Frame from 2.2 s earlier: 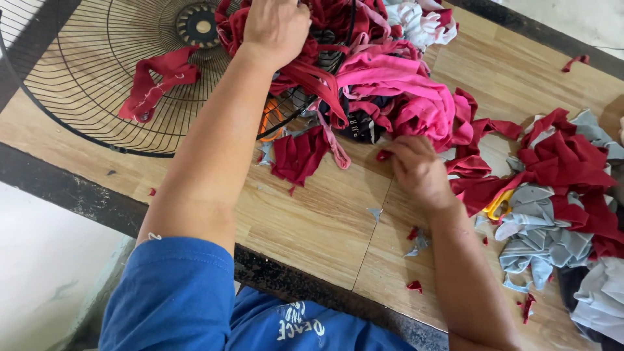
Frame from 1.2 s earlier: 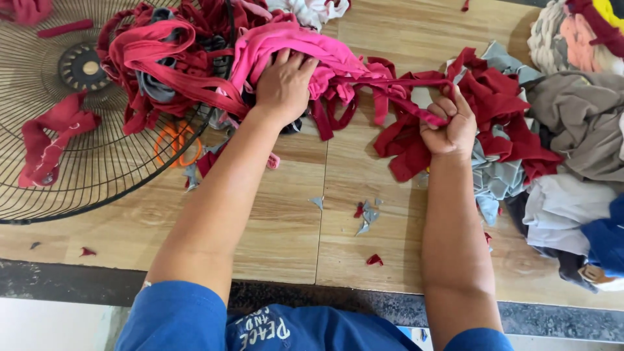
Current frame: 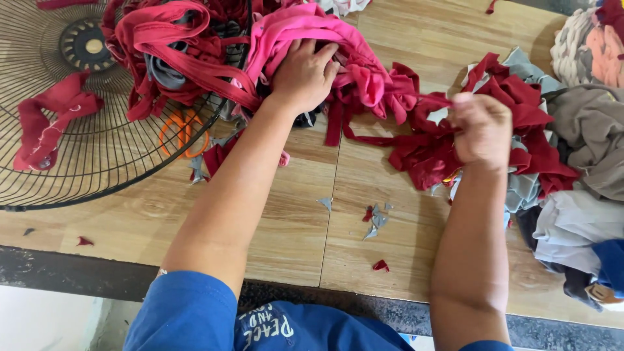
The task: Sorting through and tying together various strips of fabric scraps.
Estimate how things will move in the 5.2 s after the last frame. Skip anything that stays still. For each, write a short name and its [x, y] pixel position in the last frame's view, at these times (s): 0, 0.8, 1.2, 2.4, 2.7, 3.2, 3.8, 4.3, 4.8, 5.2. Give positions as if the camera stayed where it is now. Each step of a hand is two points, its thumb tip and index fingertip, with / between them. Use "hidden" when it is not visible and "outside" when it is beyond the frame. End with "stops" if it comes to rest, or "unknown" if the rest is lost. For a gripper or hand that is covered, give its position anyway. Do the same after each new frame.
pink fabric strip bundle: [317, 51] [317, 59] [308, 52] [307, 62] [307, 62] [307, 62] [307, 62] [307, 62] [292, 53] [307, 54]
crimson fabric strip: [419, 102] [436, 114] [453, 115] [401, 127] [466, 103] [422, 115] [349, 123] [266, 87] [175, 47] [175, 47]
left hand: [334, 62]/[335, 42] [424, 133]/[423, 121] [357, 92]/[347, 94] [371, 133]/[374, 133] [370, 126]/[370, 124] [407, 136]/[418, 94] [340, 105]/[359, 100] [228, 29]/outside [342, 82]/[340, 85] [381, 128]/[382, 98]
right hand: [466, 96]/[467, 108] [522, 75]/[505, 92] [577, 103]/[561, 99] [379, 140]/[381, 122] [514, 94]/[497, 100] [469, 88]/[451, 111] [369, 124]/[359, 121] [406, 112]/[399, 105] [440, 130]/[434, 120] [420, 120]/[425, 116]

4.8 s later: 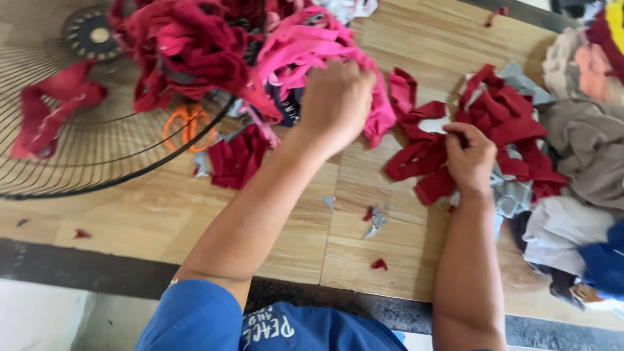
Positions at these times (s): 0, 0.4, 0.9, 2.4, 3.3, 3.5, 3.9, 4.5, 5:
pink fabric strip bundle: [317, 54] [329, 57] [323, 56] [339, 53] stops
long dark red fabric strip: [419, 151] [426, 154] [432, 144] [398, 141] [391, 146] [389, 145] [385, 144] [394, 130] [403, 132]
left hand: [362, 86]/[361, 88] [395, 133]/[398, 104] [376, 115]/[371, 86] [388, 114]/[393, 82] [374, 99]/[376, 96] [365, 88]/[366, 90] [363, 85]/[364, 91] [363, 85]/[368, 83] [332, 76]/[331, 49]
right hand: [453, 139]/[447, 129] [434, 128]/[439, 124] [460, 105]/[457, 98] [409, 103]/[422, 79] [406, 98]/[412, 85] [411, 95]/[409, 91] [399, 100]/[398, 99] [420, 97]/[419, 85] [469, 92]/[472, 86]

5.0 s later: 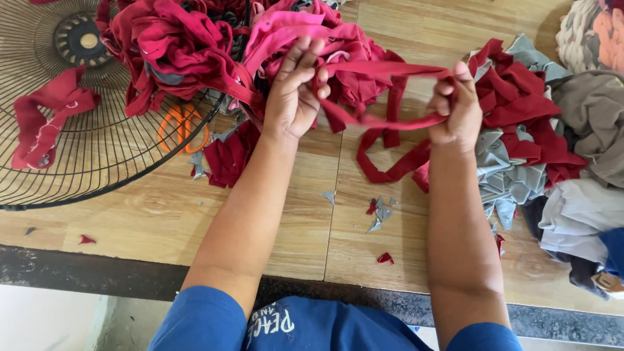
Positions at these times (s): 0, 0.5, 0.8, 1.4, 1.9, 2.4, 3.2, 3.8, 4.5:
long dark red fabric strip: [390, 122] [416, 136] [384, 137] [375, 141] [373, 138] stops
left hand: [312, 68]/[308, 39] [323, 73]/[311, 41] [337, 75]/[332, 50] [357, 95]/[357, 61] [364, 97]/[367, 89] [365, 90]/[363, 81] [366, 93]/[365, 84] [355, 97]/[360, 86] [377, 94]/[373, 88]
right hand: [459, 73]/[462, 66] [478, 78]/[483, 68] [406, 86]/[408, 74] [377, 95]/[376, 86] [377, 98]/[387, 68] [374, 93]/[384, 74] [382, 92]/[388, 80] [369, 104]/[375, 91] [378, 92]/[378, 91]

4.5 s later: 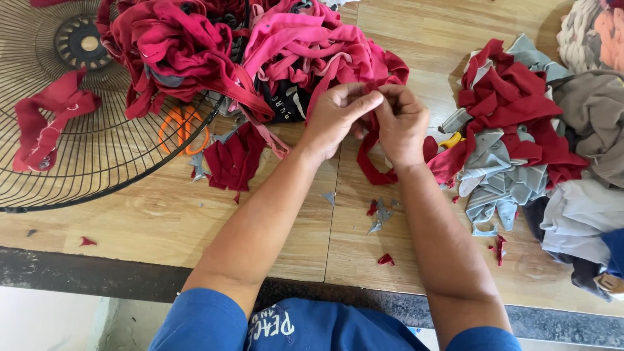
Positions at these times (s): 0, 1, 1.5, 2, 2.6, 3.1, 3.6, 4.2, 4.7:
long dark red fabric strip: [369, 141] [369, 143] [366, 150] [370, 141] [366, 150] [411, 130] [380, 134] [374, 138] [386, 128]
left hand: [376, 96]/[373, 89] [369, 93]/[369, 96] [362, 89]/[364, 94] [371, 95]/[371, 92] [359, 85]/[365, 81] [307, 66]/[309, 66] [289, 65]/[291, 62] [296, 66]/[295, 58] [332, 69]/[327, 60]
right hand: [377, 94]/[377, 93] [378, 94]/[379, 90] [364, 101]/[366, 94] [375, 92]/[373, 92] [368, 101]/[368, 98] [476, 76]/[471, 78] [352, 104]/[352, 92] [367, 62]/[362, 51] [411, 59]/[408, 55]

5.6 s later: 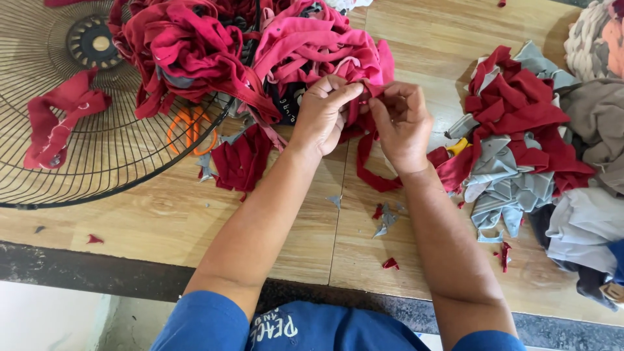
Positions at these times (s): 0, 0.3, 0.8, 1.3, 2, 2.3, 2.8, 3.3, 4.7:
left hand: [363, 86]/[349, 86] [367, 86]/[353, 88] [356, 82]/[344, 84] [357, 85]/[348, 86] [360, 92]/[355, 91] [364, 98]/[360, 96] [366, 102]/[364, 100] [364, 97]/[359, 95] [376, 101]/[367, 101]
right hand: [371, 101]/[387, 93] [377, 97]/[383, 94] [387, 95]/[385, 94] [368, 105]/[363, 105] [373, 101]/[369, 93] [380, 95]/[378, 91] [384, 97]/[380, 98] [372, 103]/[379, 94] [379, 107]/[385, 108]

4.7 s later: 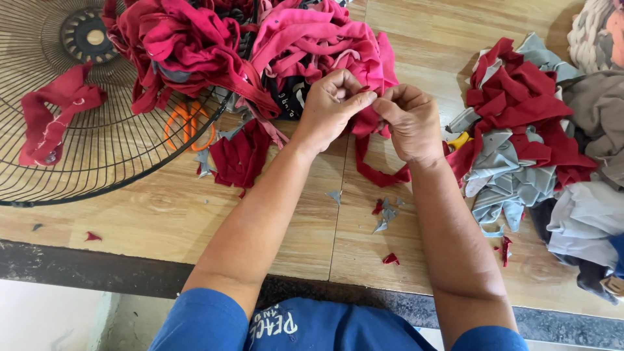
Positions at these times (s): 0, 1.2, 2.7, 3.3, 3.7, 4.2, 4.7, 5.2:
long dark red fabric strip: [363, 141] [365, 138] [366, 141] [368, 141] [366, 141] [372, 142] stops
left hand: [375, 95]/[366, 95] [374, 91]/[367, 91] [374, 98]/[378, 90] [370, 99]/[375, 97] [365, 100]/[370, 104] [356, 84]/[361, 87] [371, 93]/[374, 91] [372, 95]/[379, 94]
right hand: [378, 100]/[384, 102] [390, 85]/[386, 86] [385, 96]/[385, 93] [378, 103]/[378, 98] [369, 111]/[370, 108] [376, 109]/[373, 104] [385, 90]/[382, 92] [388, 89]/[381, 97]

